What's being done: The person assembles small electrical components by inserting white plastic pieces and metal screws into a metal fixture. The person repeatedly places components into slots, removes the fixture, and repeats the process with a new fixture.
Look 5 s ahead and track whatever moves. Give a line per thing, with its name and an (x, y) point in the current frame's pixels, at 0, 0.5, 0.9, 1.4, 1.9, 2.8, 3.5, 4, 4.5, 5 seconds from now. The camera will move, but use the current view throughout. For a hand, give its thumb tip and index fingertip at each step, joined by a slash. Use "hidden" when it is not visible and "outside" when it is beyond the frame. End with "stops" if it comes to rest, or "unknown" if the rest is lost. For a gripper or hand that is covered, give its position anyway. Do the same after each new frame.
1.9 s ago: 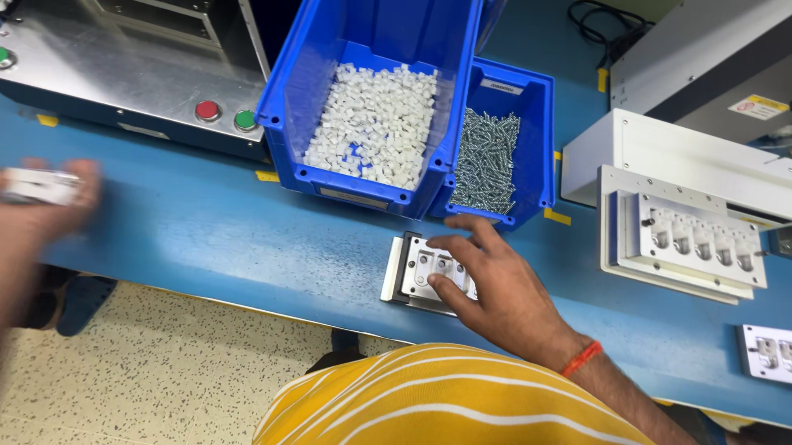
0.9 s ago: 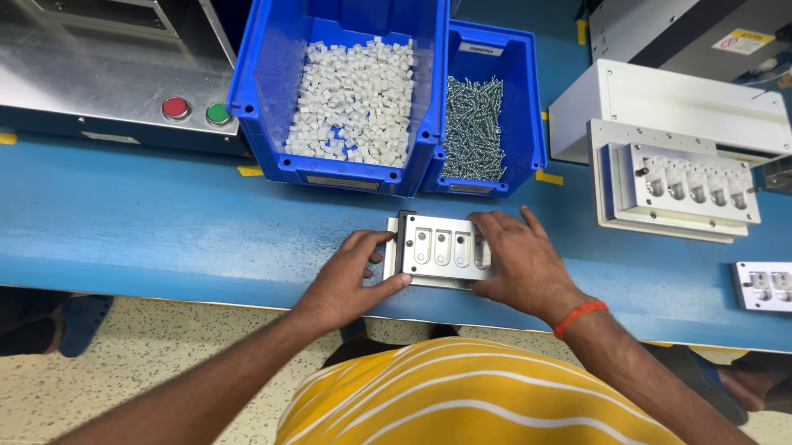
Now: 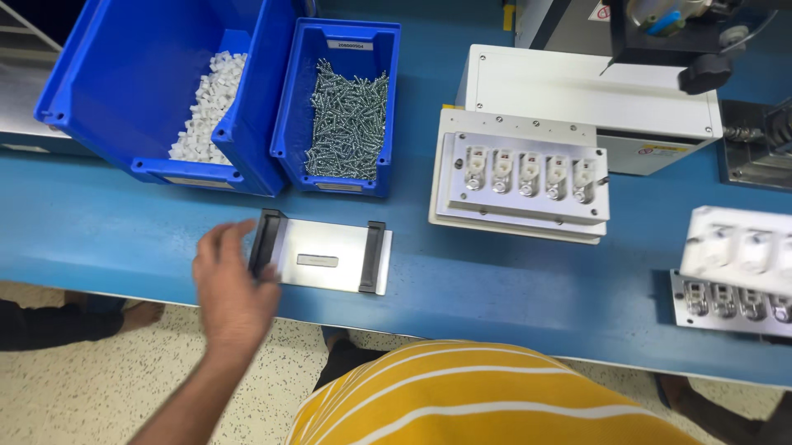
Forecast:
metal fixture plate with empty slots: (750, 251) (775, 227) (775, 227) (775, 227) (775, 227) (775, 227) hidden hidden hidden hidden
handful of metal screws: hidden hidden hidden hidden hidden hidden (341, 138) (329, 118) stops
left hand: (271, 264)/(253, 222) (567, 218)/(539, 95) (541, 235)/(532, 130) (471, 281)/(438, 210) (430, 303)/(412, 265) (345, 157)/(343, 126) (346, 127)/(347, 127) (320, 111)/(331, 106) (328, 103)/(342, 103) (331, 104)/(343, 106)
right hand: (704, 296)/(723, 245) (727, 266)/(741, 243) (726, 262)/(736, 251) (711, 65)/(712, 38) (679, 29)/(680, 11) (508, 316)/(541, 272) stops

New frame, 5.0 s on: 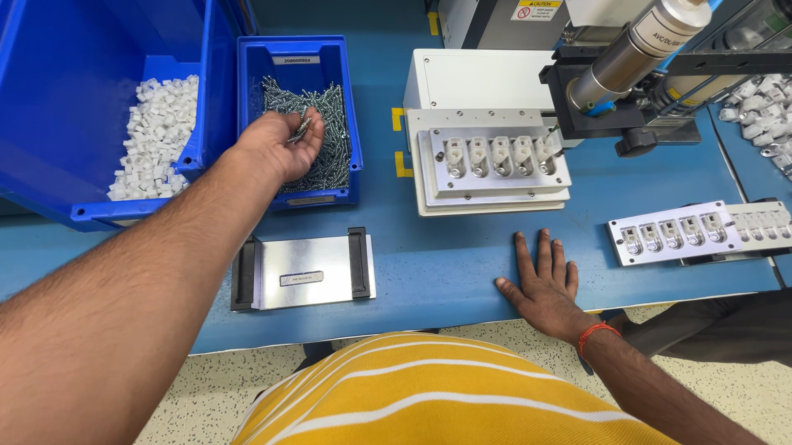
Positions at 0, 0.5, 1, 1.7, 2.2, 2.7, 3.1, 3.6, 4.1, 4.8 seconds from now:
handful of metal screws: (299, 130) (322, 211) (411, 268) (445, 272) (378, 312) (321, 320) (350, 342) (529, 263) (631, 239) (621, 215)
metal screw: hidden hidden (417, 229) (473, 231) (408, 274) (354, 290) (444, 255) (546, 215) (646, 183) (685, 120)
left hand: (298, 115)/(310, 115) (316, 188)/(330, 186) (415, 240)/(427, 240) (464, 239)/(470, 253) (406, 278)/(412, 295) (351, 287)/(356, 303) (376, 285)/(381, 299) (537, 210)/(539, 215) (641, 181)/(640, 201) (622, 165)/(635, 202)
right hand: (502, 283)/(518, 239) (503, 280)/(522, 236) (500, 282)/(520, 233) (480, 244)/(476, 231) (416, 280)/(421, 273) (359, 296)/(365, 281) (385, 280)/(395, 277) (568, 219)/(541, 226) (669, 182)/(640, 177) (699, 125)/(696, 117)

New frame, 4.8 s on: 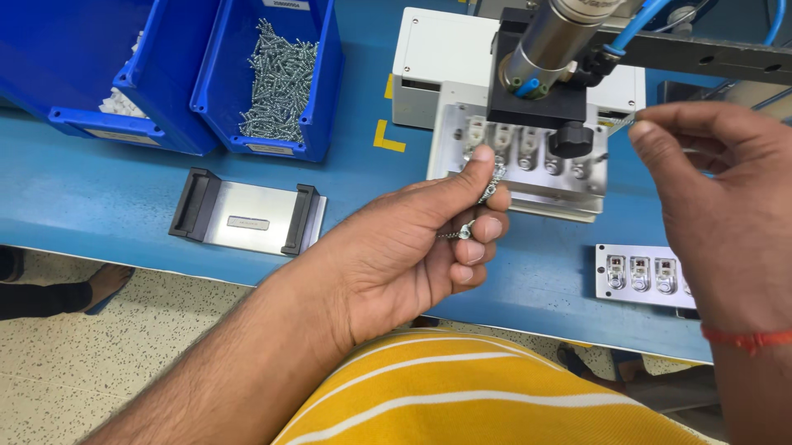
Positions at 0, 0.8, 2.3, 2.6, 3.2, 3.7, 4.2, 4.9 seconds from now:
handful of metal screws: (470, 218) (427, 221) hidden (309, 199) (265, 203) (256, 198) hidden hidden
metal screw: (625, 120) (605, 138) hidden hidden hidden hidden hidden hidden
metal screw: hidden hidden (373, 200) (309, 177) (440, 110) (445, 115) (450, 109) hidden
metal screw: hidden hidden hidden hidden hidden hidden (286, 142) (304, 130)
left hand: (481, 153)/(495, 205) (446, 200)/(481, 187) (367, 203)/(387, 227) (338, 155)/(364, 182) (278, 162)/(298, 180) (273, 153)/(297, 169) (271, 140)/(299, 164) (254, 124)/(283, 155)
right hand: (636, 129)/(644, 119) (618, 146)/(632, 138) (371, 209)/(386, 200) (325, 184)/(337, 165) (456, 109)/(463, 102) (462, 128)/(469, 119) (459, 120)/(467, 104) (340, 131)/(344, 101)

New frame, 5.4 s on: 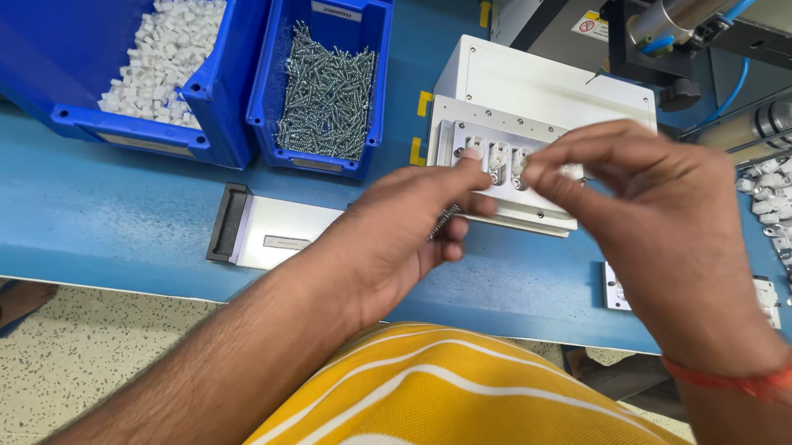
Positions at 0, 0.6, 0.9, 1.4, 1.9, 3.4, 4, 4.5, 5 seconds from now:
handful of metal screws: (443, 220) (403, 223) (419, 206) (441, 181) (447, 167) hidden (393, 220) (329, 224) (319, 187)
metal screw: (520, 177) (522, 153) hidden hidden hidden hidden hidden hidden hidden
metal screw: hidden hidden (423, 192) (441, 161) (480, 167) hidden hidden hidden hidden
metal screw: hidden hidden hidden hidden hidden hidden (503, 135) (484, 141) (481, 144)
left hand: (474, 164)/(489, 192) (411, 213)/(432, 183) (424, 211)/(445, 163) (442, 171)/(457, 125) (456, 157)/(471, 125) (463, 169)/(465, 205) (423, 139)/(436, 159) (337, 165)/(343, 171) (329, 134)/(335, 144)
right hand: (539, 189)/(539, 168) (532, 166)/(540, 155) (521, 158)/(531, 131) (447, 228)/(465, 167) (505, 173)/(509, 153) (516, 148)/(528, 128) (517, 149)/(521, 129) (497, 150)/(508, 138) (495, 153)/(501, 137)

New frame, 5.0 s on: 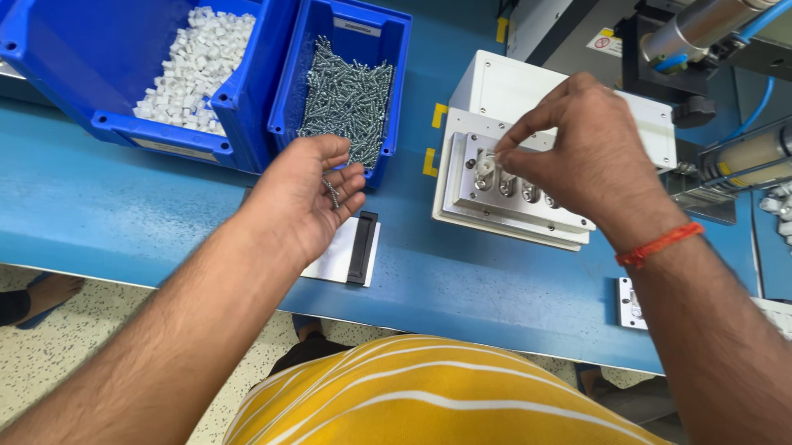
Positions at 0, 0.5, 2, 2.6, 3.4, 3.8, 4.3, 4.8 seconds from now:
five-slot metal fixture plate with components: (530, 182) (530, 182) (306, 228) (300, 236) stops
five-slot metal fixture plate with components: (636, 305) (636, 305) (636, 305) (636, 305) (549, 177) (534, 178) (524, 187) (524, 187)
handful of metal screws: (332, 193) (331, 163) hidden hidden hidden hidden hidden hidden
left hand: (343, 143)/(349, 152) (336, 118)/(344, 133) (184, 265)/(170, 247) (308, 218)/(302, 196) (477, 276)/(447, 161) (468, 291)/(476, 182) (469, 295)/(470, 185) (489, 312)/(445, 222)
right hand: (505, 164)/(511, 149) (500, 167)/(506, 149) (301, 268)/(307, 209) (625, 330)/(632, 261) (525, 229)/(542, 140) (514, 233)/(527, 143) (577, 240)/(589, 162) (684, 94)/(679, 81)

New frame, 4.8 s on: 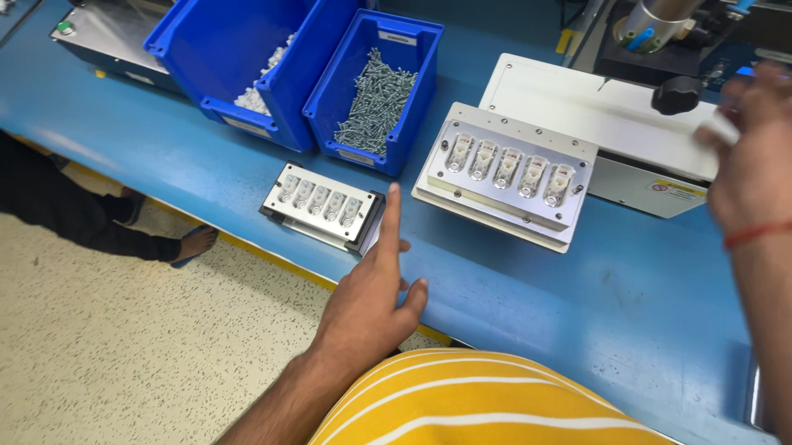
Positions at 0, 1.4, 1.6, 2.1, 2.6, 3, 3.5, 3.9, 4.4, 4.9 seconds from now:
handful of white plastic pieces: hidden hidden (276, 100) (254, 76) (241, 59) (195, 66) (216, 147) (233, 182) (218, 188) (227, 196)
small white plastic piece: hidden hidden hidden hidden hidden (203, 49) (233, 129) (316, 186) (321, 198) (322, 200)
left hand: (420, 286)/(382, 188) (286, 114)/(285, 79) (282, 92)/(292, 95) (250, 58)/(260, 64) (246, 59)/(252, 68) (187, 28)/(216, 58) (230, 105)/(234, 137) (249, 160)/(273, 168) (229, 168)/(256, 176) (242, 173)/(259, 181)
right hand: (746, 91)/(744, 76) (356, 310)/(380, 290) (331, 280)/(349, 262) (299, 224)/(311, 208) (285, 209)/(301, 191) (231, 124)/(249, 114) (227, 135)/(235, 118) (315, 190)/(322, 184) (323, 200)/(331, 198) (324, 200)/(330, 200)

